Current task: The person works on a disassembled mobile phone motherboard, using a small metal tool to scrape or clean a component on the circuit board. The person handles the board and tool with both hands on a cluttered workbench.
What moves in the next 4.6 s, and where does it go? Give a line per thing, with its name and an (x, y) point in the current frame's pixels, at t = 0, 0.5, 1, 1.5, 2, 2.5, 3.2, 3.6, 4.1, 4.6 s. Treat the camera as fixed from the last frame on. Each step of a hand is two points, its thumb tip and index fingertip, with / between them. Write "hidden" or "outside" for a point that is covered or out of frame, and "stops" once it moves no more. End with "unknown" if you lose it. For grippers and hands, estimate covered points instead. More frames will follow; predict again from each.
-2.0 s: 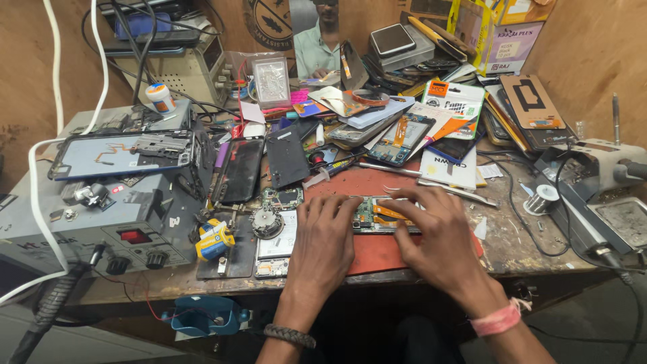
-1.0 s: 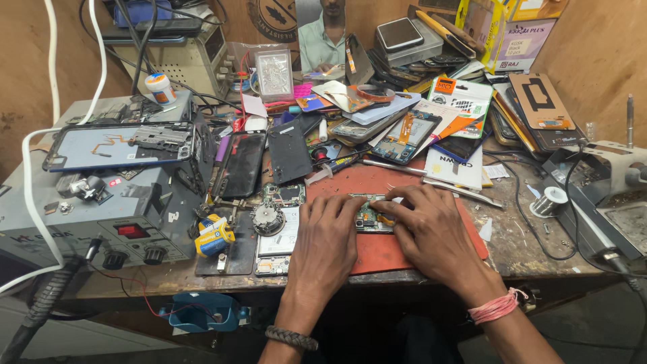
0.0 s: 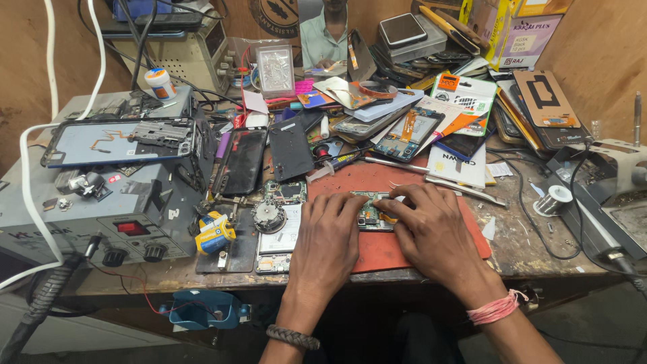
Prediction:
left hand: (357, 218)/(363, 196) (357, 223)/(370, 200) (353, 225)/(372, 200) (355, 224)/(373, 204) (355, 224)/(374, 203) (356, 224)/(374, 203) (352, 224)/(375, 199) (352, 224)/(376, 198) (354, 219)/(370, 195) (355, 222)/(375, 202)
right hand: (398, 222)/(379, 202) (401, 220)/(380, 201) (397, 216)/(390, 203) (394, 215)/(390, 202) (389, 211)/(390, 200) stops

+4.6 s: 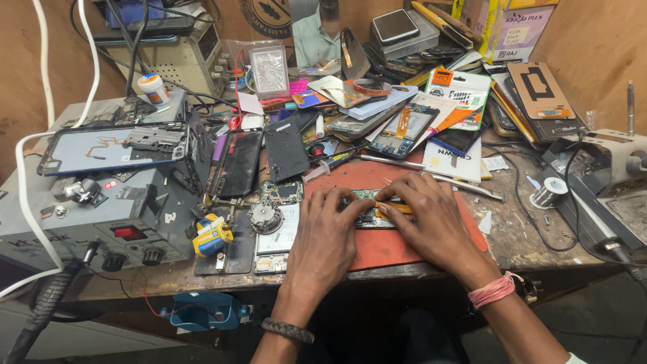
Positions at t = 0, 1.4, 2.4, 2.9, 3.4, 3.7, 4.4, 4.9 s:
left hand: (350, 220)/(369, 200) (347, 227)/(361, 200) (345, 232)/(363, 201) (346, 231)/(363, 202) (344, 232)/(362, 202) (344, 232)/(361, 202) (345, 229)/(361, 200) (348, 227)/(362, 201)
right hand: (382, 211)/(384, 199) (403, 212)/(380, 205) stops

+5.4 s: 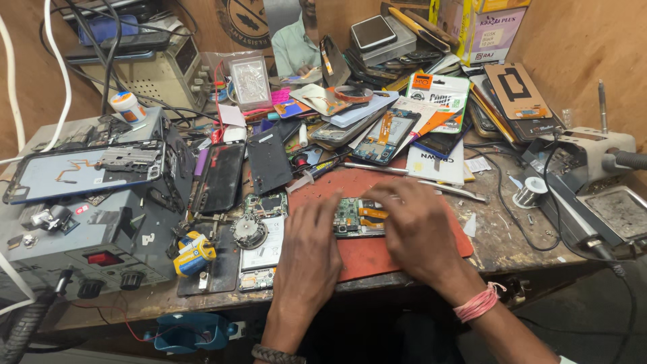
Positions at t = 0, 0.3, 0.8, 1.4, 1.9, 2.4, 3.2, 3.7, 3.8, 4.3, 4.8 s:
opened phone with green motherboard and orange flex cables: (364, 217) (368, 221) (389, 222) (380, 218) (376, 216) (375, 213) (375, 210) (354, 168) (301, 128) (217, 150) (214, 173)
left hand: (329, 228)/(334, 189) (345, 239)/(331, 188) (346, 247)/(336, 176) (353, 211)/(347, 195) (364, 231)/(348, 189) (352, 234)/(344, 182) (367, 240)/(347, 169) (355, 191)/(332, 145) (321, 165)/(290, 133) (239, 165)/(216, 156) (266, 160)/(243, 159)
right hand: (393, 214)/(371, 197) (420, 205)/(409, 188) (413, 214)/(433, 181) (417, 217)/(419, 194) (410, 224)/(417, 193) (410, 221)/(425, 185) (409, 216)/(422, 176) (408, 219)/(424, 176) stops

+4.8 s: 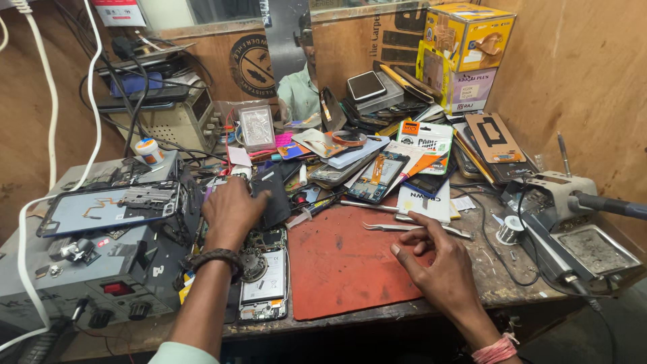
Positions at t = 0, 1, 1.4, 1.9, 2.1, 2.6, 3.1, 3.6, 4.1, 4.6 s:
dark gray phone back cover: (273, 195) (232, 165) (253, 180) (238, 193) stops
curved metal tweezers: (391, 227) (391, 227) (391, 227) (391, 227) (391, 227) (391, 227) (391, 227) (378, 233) (381, 231) (383, 228)
left hand: (266, 197)/(245, 195) (228, 177)/(214, 159) (246, 184)/(248, 174) (273, 197)/(268, 198) (282, 186)/(273, 188) (346, 254)/(351, 253) (348, 251)/(348, 246) stops
right hand: (398, 250)/(411, 215) (397, 248)/(409, 217) (398, 247)/(409, 216) (399, 247)/(411, 216) (399, 247)/(407, 221) (401, 248)/(403, 236) (394, 241)/(395, 221) (380, 238)/(383, 230) (386, 236)/(385, 227) (382, 215)/(386, 207)

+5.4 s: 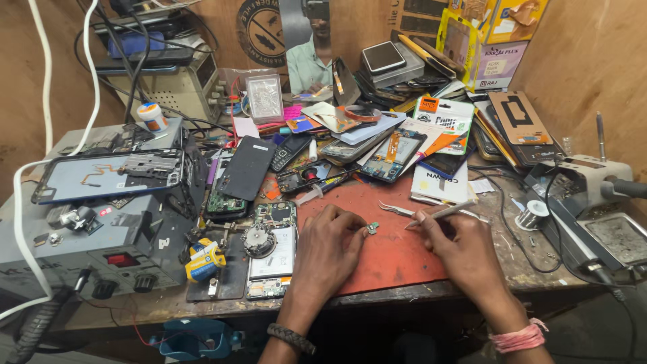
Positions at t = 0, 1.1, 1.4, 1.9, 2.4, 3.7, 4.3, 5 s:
silver metal craft knife: (443, 213) (424, 225) stops
right hand: (425, 215)/(424, 220) (395, 230)/(395, 229) (394, 227)/(396, 228) stops

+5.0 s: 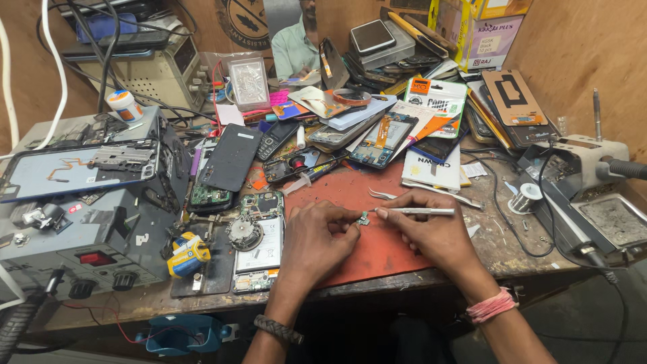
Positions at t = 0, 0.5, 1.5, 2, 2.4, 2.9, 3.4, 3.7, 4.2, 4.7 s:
right hand: (384, 212)/(384, 212) (383, 214)/(383, 214) (386, 227)/(386, 224) (386, 225)/(385, 222) (388, 222)/(387, 219) stops

